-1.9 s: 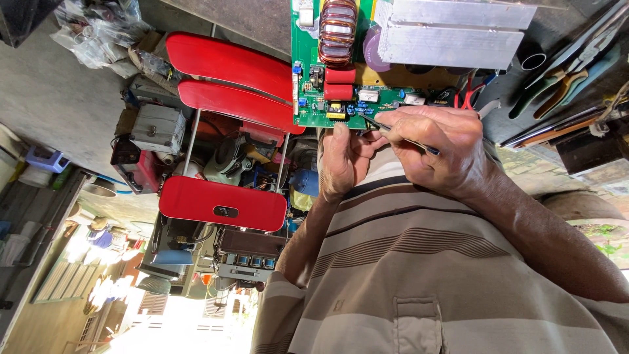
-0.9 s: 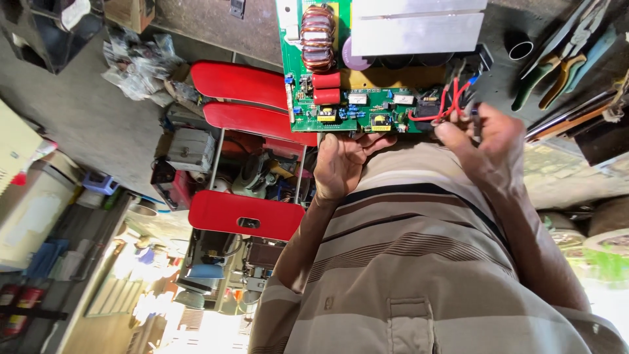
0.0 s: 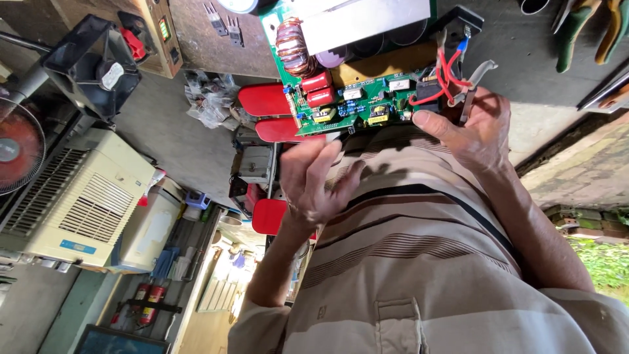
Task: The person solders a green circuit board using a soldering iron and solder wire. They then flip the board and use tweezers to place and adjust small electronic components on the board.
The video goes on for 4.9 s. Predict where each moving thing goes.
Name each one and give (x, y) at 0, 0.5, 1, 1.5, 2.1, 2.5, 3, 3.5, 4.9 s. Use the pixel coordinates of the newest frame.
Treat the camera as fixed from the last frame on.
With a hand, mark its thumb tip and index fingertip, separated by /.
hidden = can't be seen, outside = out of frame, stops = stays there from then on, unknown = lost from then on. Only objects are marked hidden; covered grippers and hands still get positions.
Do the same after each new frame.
green circuit board: (359, 54) (365, 53) (393, 59) (419, 70) (426, 41) (452, 47) (471, 50) outside (502, 23)
metal tweezers: (467, 106) (468, 113) (511, 103) (521, 95) (532, 87) (586, 77) (623, 85) hidden (576, 93)
left hand: (364, 160)/(344, 138) (342, 123)/(350, 114) (373, 138)/(351, 116) (363, 133)/(359, 125) (355, 88)/(368, 42) (378, 103)/(361, 83) (384, 118)/(403, 75) (588, 182)/(578, 107) (374, 86)/(388, 65)
right hand: (413, 108)/(428, 104) (409, 113)/(425, 102) (442, 87)/(470, 107) unknown

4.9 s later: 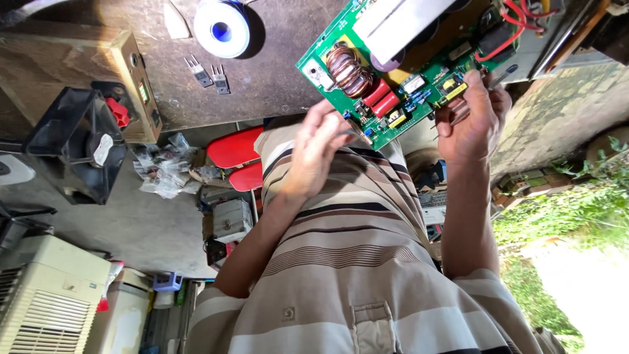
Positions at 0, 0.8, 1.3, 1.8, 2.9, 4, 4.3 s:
green circuit board: (413, 54) (354, 55) (353, 60) (349, 63) (346, 65) (353, 57) (363, 58)
metal tweezers: (482, 90) (430, 97) (391, 101) (400, 122) (383, 117) (436, 99) (419, 112)
left hand: (333, 122)/(337, 103) (303, 97)/(316, 95) (291, 99)/(302, 95) (287, 94)/(299, 97) (286, 95)/(298, 98) (287, 79)/(289, 91) (300, 110)/(287, 89)
right hand: (471, 75)/(477, 86) (494, 122)/(488, 121) (402, 119)/(408, 125) (382, 119)/(387, 120) (390, 104)/(375, 119) (427, 101)/(435, 101) (416, 111)/(424, 117)

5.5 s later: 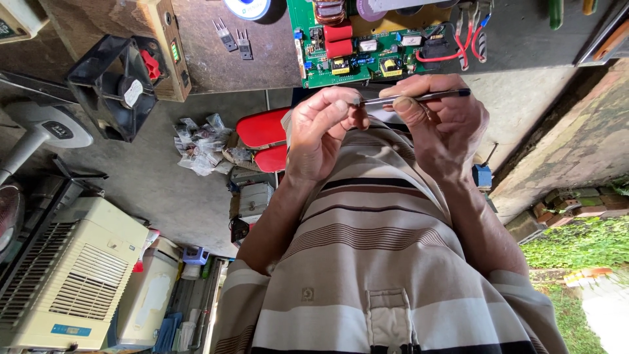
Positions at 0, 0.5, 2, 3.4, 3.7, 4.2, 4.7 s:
green circuit board: (374, 28) (374, 28) (374, 28) (374, 28) (359, 52) (353, 47) (349, 46)
metal tweezers: (413, 97) (463, 111) (427, 112) (426, 84) (406, 72) (391, 77) (382, 87)
left hand: (343, 105)/(354, 100) (351, 120)/(356, 122) (364, 124)/(368, 113) (337, 109)/(336, 97) (337, 102)/(330, 75) (346, 100)/(327, 67) (349, 99)/(328, 71)
right hand: (400, 95)/(407, 93) (450, 115)/(465, 106) (403, 110)/(416, 107) (393, 74)/(408, 76) (373, 67)/(385, 67) (365, 68)/(374, 70) (364, 77)/(366, 77)

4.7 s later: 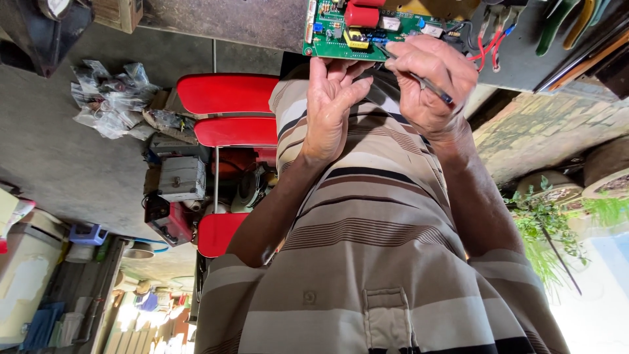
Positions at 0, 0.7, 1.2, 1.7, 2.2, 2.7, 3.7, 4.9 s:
green circuit board: (395, 20) (393, 21) (393, 23) (393, 22) (394, 20) (398, 22) (405, 44) (432, 90)
metal tweezers: (415, 75) (424, 69) (420, 69) (409, 73) (431, 73) (424, 69) (423, 124) hidden
left hand: (366, 81)/(344, 43) (369, 84)/(347, 46) (370, 86)/(351, 50) (371, 86)/(350, 51) (373, 84)/(353, 53) (373, 85)/(354, 50) (374, 63)/(374, 66) (400, 91)/(404, 72)
right hand: (399, 59)/(397, 60) (392, 51)/(404, 56) (395, 49)/(404, 58) (392, 51)/(394, 59) (396, 56)/(410, 58) (395, 52)/(408, 56) (420, 129)/(419, 119) (465, 76)/(429, 112)

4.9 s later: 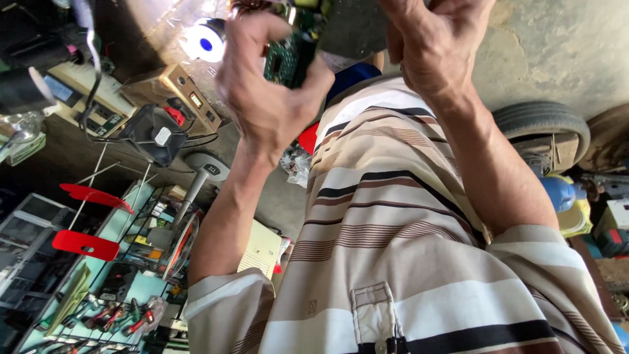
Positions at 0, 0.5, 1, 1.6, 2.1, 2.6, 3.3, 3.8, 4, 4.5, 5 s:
green circuit board: (300, 34) (302, 44) (343, 33) (366, 9) outside outside outside (345, 1) outside (342, 9) (343, 12)
metal tweezers: hidden (436, 14) (470, 14) outside hidden hidden hidden hidden hidden hidden hidden
blue and white solder wire spool: (204, 43) (204, 43) (204, 43) (204, 43) (204, 43) (214, 41) outside outside outside outside outside
left hand: (315, 51)/(282, 37) (273, 81)/(250, 78) (310, 89)/(299, 55) (314, 64)/(317, 33) (308, 59)/(309, 33) (320, 57)/(316, 33) (315, 47)/(317, 21) (303, 50)/(309, 22) stops
right hand: outside/(399, 43) (407, 15)/(412, 28) (404, 49)/(449, 55) outside outside (259, 20)/(295, 13) outside outside outside (334, 3)/outside outside

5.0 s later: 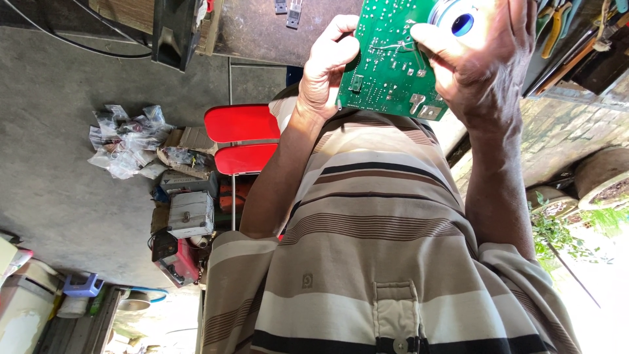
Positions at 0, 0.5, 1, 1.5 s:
green circuit board: (411, 44) (410, 45) (418, 37) (422, 28)

